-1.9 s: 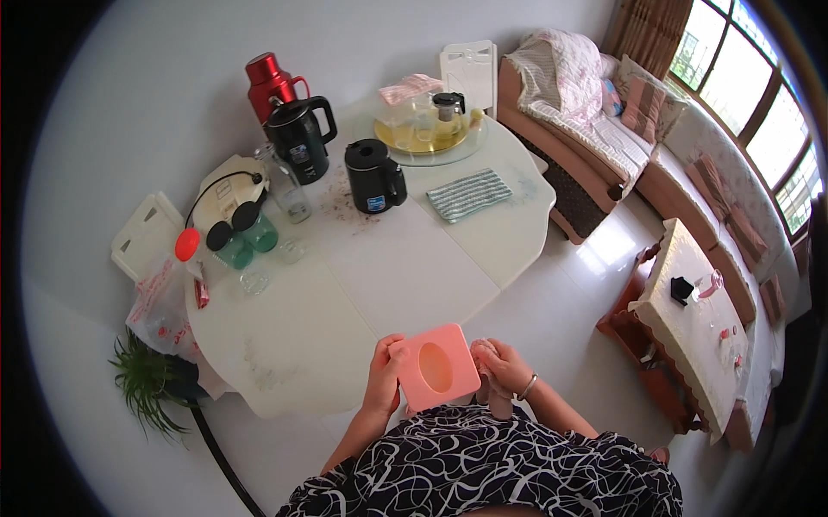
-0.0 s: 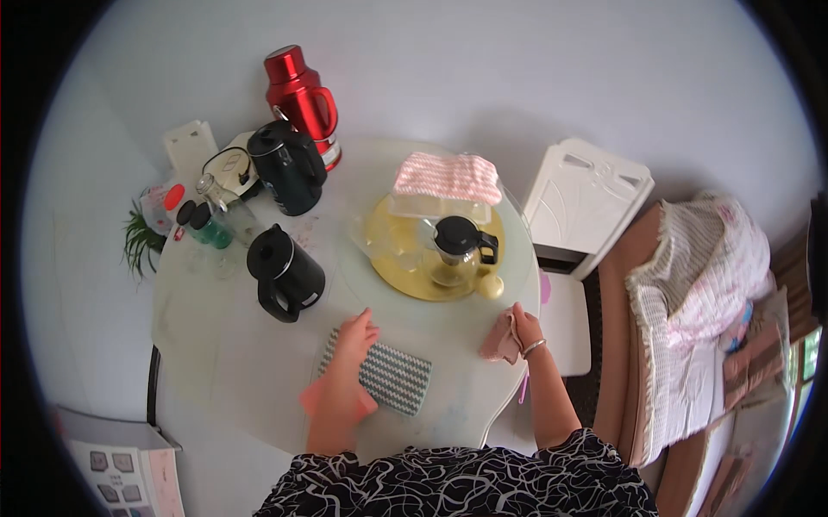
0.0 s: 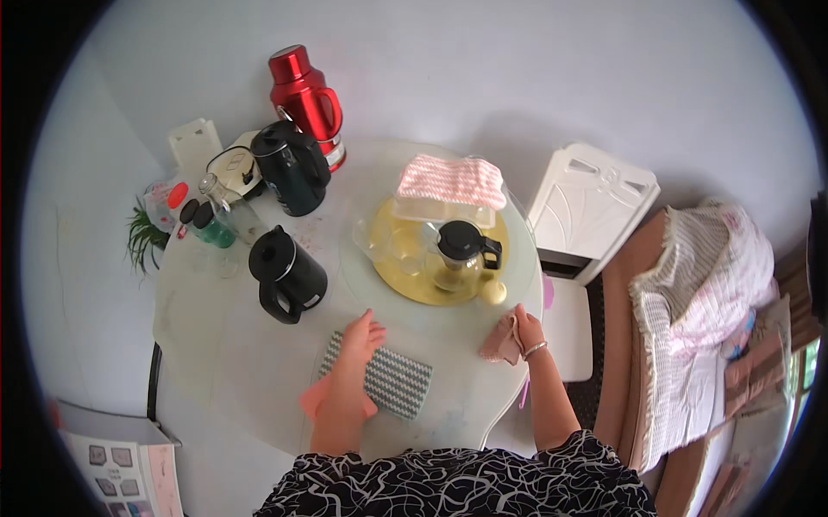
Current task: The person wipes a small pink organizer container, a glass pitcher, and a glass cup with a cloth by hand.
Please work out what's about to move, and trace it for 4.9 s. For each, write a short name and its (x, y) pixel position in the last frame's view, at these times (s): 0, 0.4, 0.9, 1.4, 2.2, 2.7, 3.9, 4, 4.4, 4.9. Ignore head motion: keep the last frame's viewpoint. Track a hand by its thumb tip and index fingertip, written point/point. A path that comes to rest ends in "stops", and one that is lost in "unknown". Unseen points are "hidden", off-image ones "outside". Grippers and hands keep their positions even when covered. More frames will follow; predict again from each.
pink tissue box holder: (321, 399) (321, 399) (321, 399) (321, 399) (321, 399) (344, 411) (458, 350) (452, 359) (430, 366) (430, 366)
pink cleaning cloth: (501, 340) (496, 336) (484, 306) (481, 296) (463, 378) (503, 385) stops
round glass turntable with gold tray: (439, 251) (437, 248) (427, 225) (419, 220) stops
left hand: (367, 310)/(372, 317) (367, 306)/(379, 311) (357, 277)/(369, 283) (354, 268)/(367, 273) (283, 301)/(272, 306) (323, 403)/(322, 396) (440, 366)/(425, 354) (430, 361)/(419, 354) (389, 301)/(384, 293) (359, 235)/(348, 223)
right hand: (516, 306)/(509, 319) (505, 301)/(506, 307) (492, 272)/(495, 280) (485, 259)/(490, 268) (446, 346)/(447, 353) (392, 418)/(391, 402) (476, 363)/(489, 331) (477, 366)/(484, 333) (427, 340)/(428, 330) (386, 225)/(388, 181)

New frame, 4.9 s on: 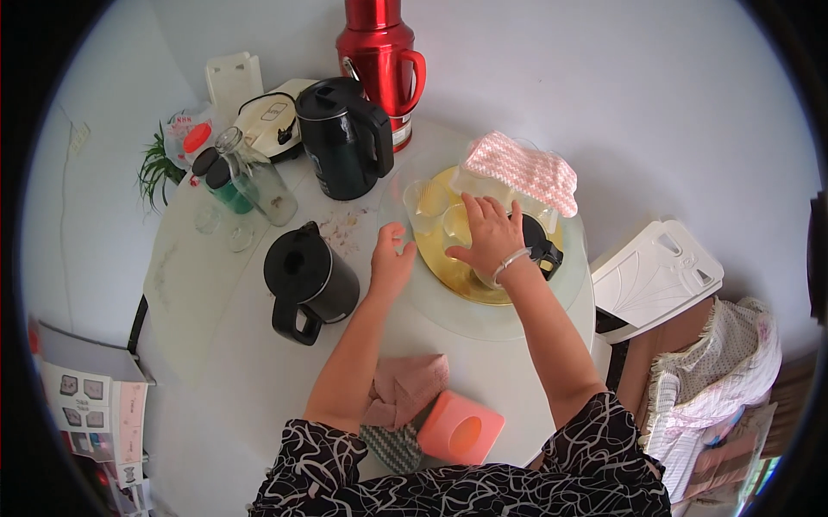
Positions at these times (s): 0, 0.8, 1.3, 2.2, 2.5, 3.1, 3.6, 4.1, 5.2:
pink tissue box holder: (461, 430) (460, 434) (363, 448) (294, 421) stops
pink cleaning cloth: (405, 388) (421, 384) (323, 401) (263, 396) stops
green and white striped cloth: (392, 446) (379, 438) (296, 446) (257, 432) stops
small black electric kettle: (310, 280) (310, 280) (310, 280) (286, 288) (254, 292) stops
round glass turntable with gold tray: (484, 239) (484, 239) (484, 239) (484, 239) (484, 239) (486, 237) (481, 273) (477, 326) (468, 346)
clear glass cup: (457, 224) (457, 224) (457, 224) (457, 224) (457, 224) (457, 224) (457, 224) (457, 224) (439, 357)
clear glass cup: (423, 204) (423, 204) (423, 204) (423, 204) (423, 204) (423, 204) (423, 204) (423, 204) (401, 334)
left hand: (411, 244)/(400, 225) (414, 389)/(411, 375) (325, 396)/(324, 385) (286, 320)/(282, 321) (252, 329)/(242, 319) (399, 266)/(402, 273) (398, 311)/(406, 321) (398, 386)/(408, 400) (409, 356)/(375, 302)
right hand: (451, 248)/(469, 194) (497, 411)/(507, 387) (390, 424)/(409, 401) (377, 378)/(378, 371) (500, 338)/(489, 340) (505, 319)/(501, 319) (499, 360)/(492, 359) (505, 417)/(498, 415) (433, 381)/(453, 330)

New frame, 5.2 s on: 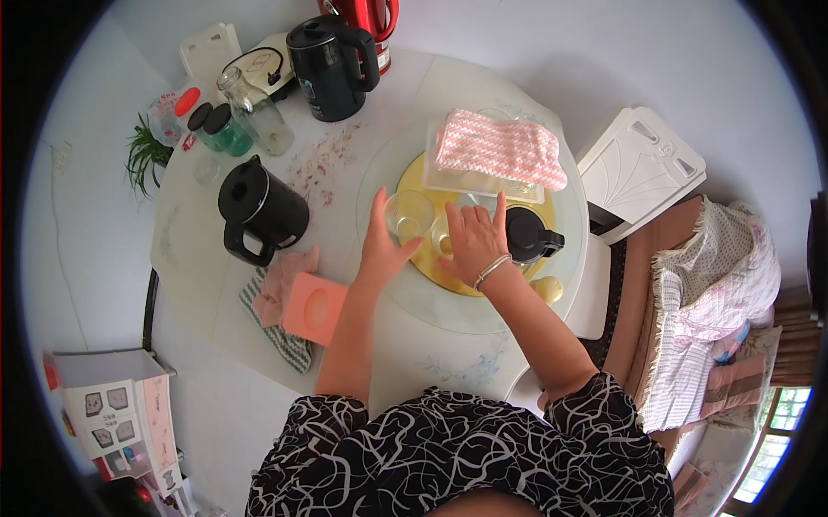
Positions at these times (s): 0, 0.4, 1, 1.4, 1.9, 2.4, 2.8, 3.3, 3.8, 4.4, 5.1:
pink tissue box holder: (316, 308) (316, 308) (316, 308) (316, 308) (316, 308) (316, 308) (316, 308) (316, 308) (355, 326) (563, 318) (567, 235)
glass teapot with black lid: (521, 239) (521, 239) (521, 239) (521, 239) (510, 242) (492, 233) stops
clear glass cup: (446, 237) (426, 267) (420, 254) (421, 252) stops
clear glass cup: (409, 216) (419, 212) (430, 199) stops
left hand: (419, 239)/(381, 189) (425, 236)/(400, 182) (403, 226)/(394, 181) (403, 276)/(408, 235) (392, 224)/(397, 212) (399, 209)/(403, 201) (395, 213)/(398, 204) (291, 266)/(279, 248) (341, 317)/(323, 297) (511, 339)/(497, 277) (528, 321)/(517, 281)
right hand: (445, 259)/(455, 204) (424, 295)/(432, 232) (410, 281)/(433, 223) (416, 279)/(439, 223) (551, 250)/(565, 223) (532, 243)/(537, 224) (528, 245)/(534, 226) (551, 242)/(556, 221) (379, 340)/(385, 315) (565, 344)/(575, 298) (581, 252)/(574, 250)

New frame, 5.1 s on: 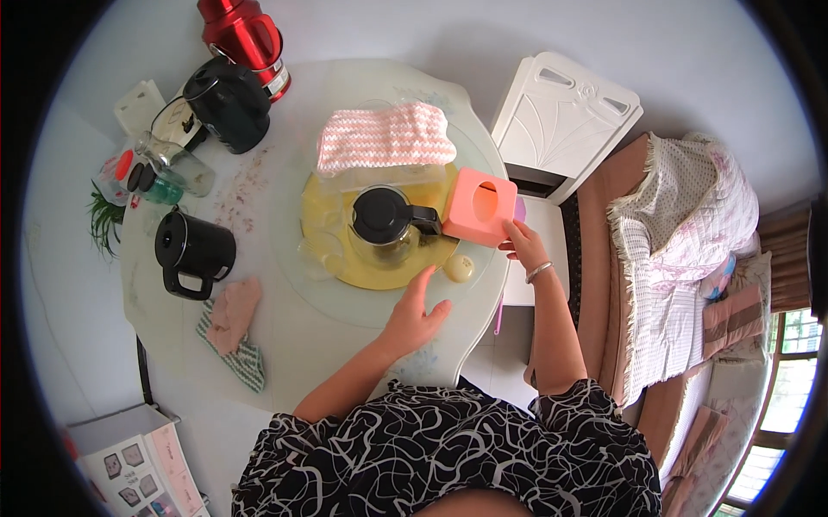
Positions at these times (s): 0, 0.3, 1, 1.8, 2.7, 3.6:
small pale yellow toothpick holder: (458, 268) (458, 268) (458, 268) (458, 268) (424, 259) (329, 191)
left hand: (448, 305)/(429, 266) (448, 307)/(432, 270) (444, 307)/(433, 276) (350, 317)/(351, 333) (426, 287)/(418, 264) (314, 282)/(324, 290)
right hand: (505, 221)/(502, 220) (510, 218)/(504, 216) (512, 222)/(505, 226) (479, 301)/(483, 303) (432, 276)/(451, 248) (461, 287)/(456, 291)

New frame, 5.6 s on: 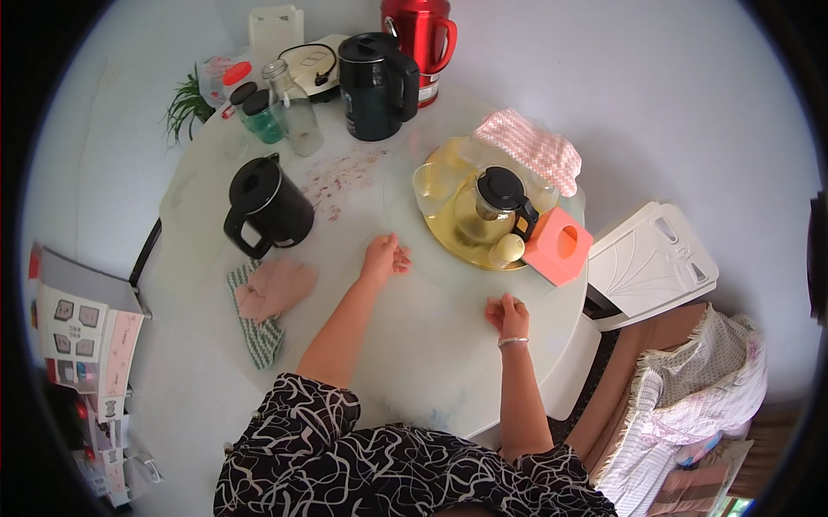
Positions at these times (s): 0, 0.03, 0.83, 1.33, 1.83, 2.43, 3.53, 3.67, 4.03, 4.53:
pink cleaning cloth: (274, 287) (274, 287) (274, 287) (274, 287) (274, 287) (274, 287) (279, 313) (304, 355) (353, 369) (417, 388)
green and white striped cloth: (256, 327) (256, 327) (256, 327) (256, 327) (256, 327) (256, 327) (256, 327) (256, 327) (319, 349) (325, 300)
small black electric kettle: (269, 206) (269, 206) (269, 206) (269, 206) (269, 206) (287, 186) (312, 164) stops
round glass turntable with gold tray: (485, 204) (486, 204) (484, 203) (479, 204) (466, 203) stops
left hand: (393, 232)/(399, 245) (393, 239)/(399, 252) (381, 305)/(381, 307) (395, 310)/(391, 310) (281, 280)/(267, 268) (288, 210)/(283, 208) (285, 330)/(285, 316) (293, 364)/(299, 344) (309, 365)/(313, 335) (300, 293)/(306, 279)
right hand: (506, 294)/(498, 298) (505, 293)/(498, 297) (423, 260)/(415, 261) (467, 280)/(463, 285) (479, 342)/(476, 344) (410, 370)/(411, 373) (349, 351)/(352, 351) (326, 351)/(327, 348) (382, 368)/(379, 352) (433, 378)/(444, 365)

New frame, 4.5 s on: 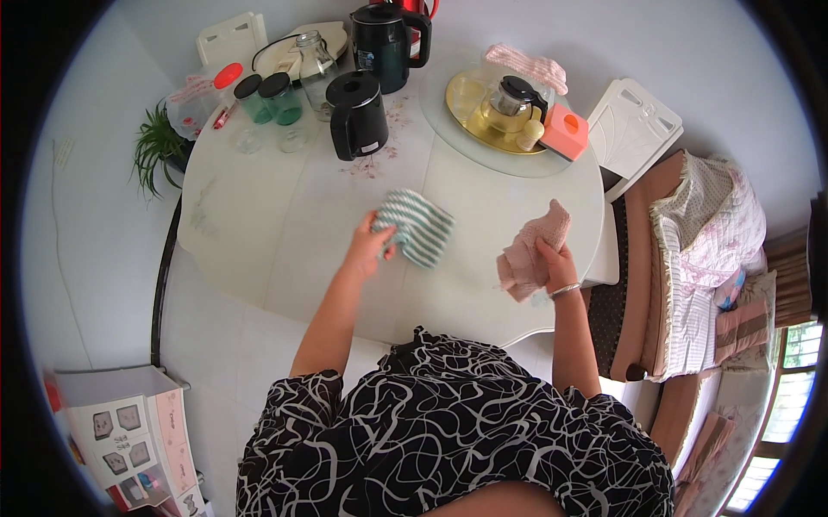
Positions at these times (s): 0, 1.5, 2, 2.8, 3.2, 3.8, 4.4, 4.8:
pink cleaning cloth: (533, 251) (498, 222) (464, 268) (355, 378) (252, 416) (163, 394) (79, 340) (77, 365)
green and white striped cloth: (414, 226) (355, 191) (355, 191) (355, 191) (355, 191) hidden hidden hidden
left hand: (393, 226)/(389, 215) (441, 249)/(446, 240) (450, 294)/(448, 288) (355, 384)/(352, 377) (263, 423)/(258, 419) (165, 397)/(166, 394) (116, 413)/(117, 412) unknown
right hand: (539, 240)/(538, 230) (548, 257)/(538, 246) (474, 285)/(479, 256) (359, 367)/(370, 363) (256, 396)/(262, 402) (175, 375)/(188, 380) (79, 338)/(79, 348) (76, 368)/(78, 370)

